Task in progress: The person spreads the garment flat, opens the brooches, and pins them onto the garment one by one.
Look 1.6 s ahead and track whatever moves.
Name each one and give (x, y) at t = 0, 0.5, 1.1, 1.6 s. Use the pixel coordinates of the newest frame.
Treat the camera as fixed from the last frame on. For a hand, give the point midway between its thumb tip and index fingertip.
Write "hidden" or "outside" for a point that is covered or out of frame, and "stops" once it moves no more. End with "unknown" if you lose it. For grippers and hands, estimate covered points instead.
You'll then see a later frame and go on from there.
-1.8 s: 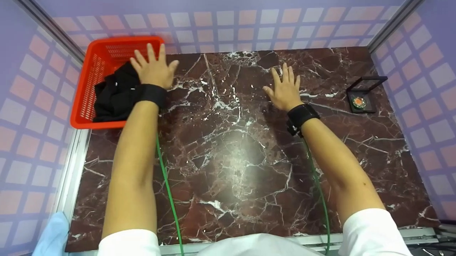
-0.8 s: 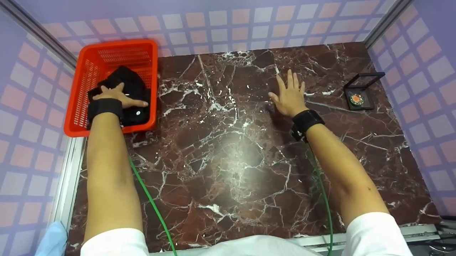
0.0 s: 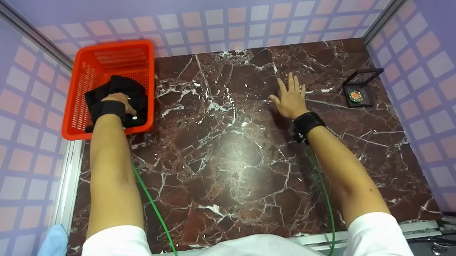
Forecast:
black button-up shirt: (121, 96) (123, 104) (117, 102) (110, 89)
left hand: (130, 104) (123, 96) (110, 78) (97, 57)

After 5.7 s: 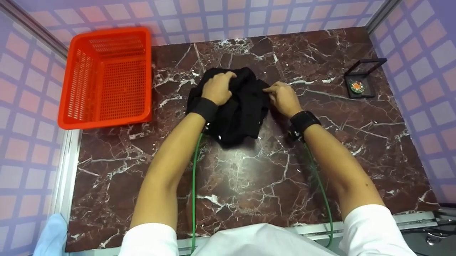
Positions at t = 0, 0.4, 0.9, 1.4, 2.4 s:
black button-up shirt: (232, 107) (227, 107) (220, 110) (221, 110) (225, 108)
left hand: (230, 81) (199, 79) (174, 106) (194, 80) (224, 86)

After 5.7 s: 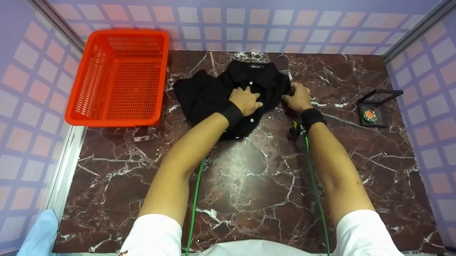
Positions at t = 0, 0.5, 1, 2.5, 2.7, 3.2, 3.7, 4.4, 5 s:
black button-up shirt: (227, 97) (227, 95) (225, 96) (228, 96) (229, 96) (231, 96) (236, 97) stops
left hand: (258, 96) (255, 93) (249, 90) stops
right hand: (283, 90) (279, 91) (280, 100) (282, 104) (288, 105) (295, 104) (311, 102) (308, 103) (313, 111)

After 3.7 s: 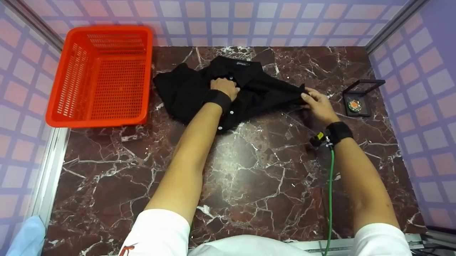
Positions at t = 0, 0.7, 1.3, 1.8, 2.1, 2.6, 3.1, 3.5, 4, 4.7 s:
black button-up shirt: (224, 92) (225, 92) (227, 92) (230, 93) (234, 95) (238, 96) stops
right hand: (298, 94) (295, 96) (300, 104) (307, 102) (315, 97) (327, 92) (320, 92) (315, 97) (319, 97) (331, 102)

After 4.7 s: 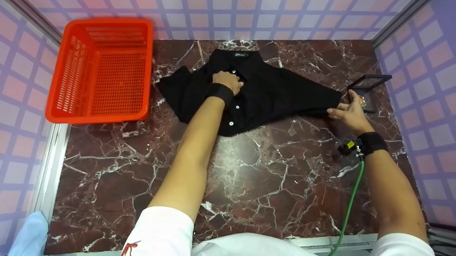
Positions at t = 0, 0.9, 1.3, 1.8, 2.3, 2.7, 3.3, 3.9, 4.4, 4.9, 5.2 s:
left hand: (238, 78) (239, 78) (238, 78) (240, 79) (240, 80) (238, 79) (214, 95) (183, 86) (184, 88) (175, 79) (170, 81)
right hand: (336, 97) (337, 101) (333, 97) (317, 87) (252, 75) (247, 79) unknown

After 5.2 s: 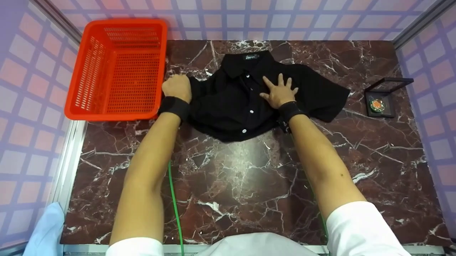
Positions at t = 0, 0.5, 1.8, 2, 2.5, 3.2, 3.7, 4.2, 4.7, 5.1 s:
black button-up shirt: (252, 96) (253, 100) (250, 104) (250, 104) (249, 104) (246, 107) stops
left hand: (182, 81) (183, 113) (193, 95) (199, 91) (194, 97) (183, 104) (187, 122) (203, 99) (215, 92) (218, 88)

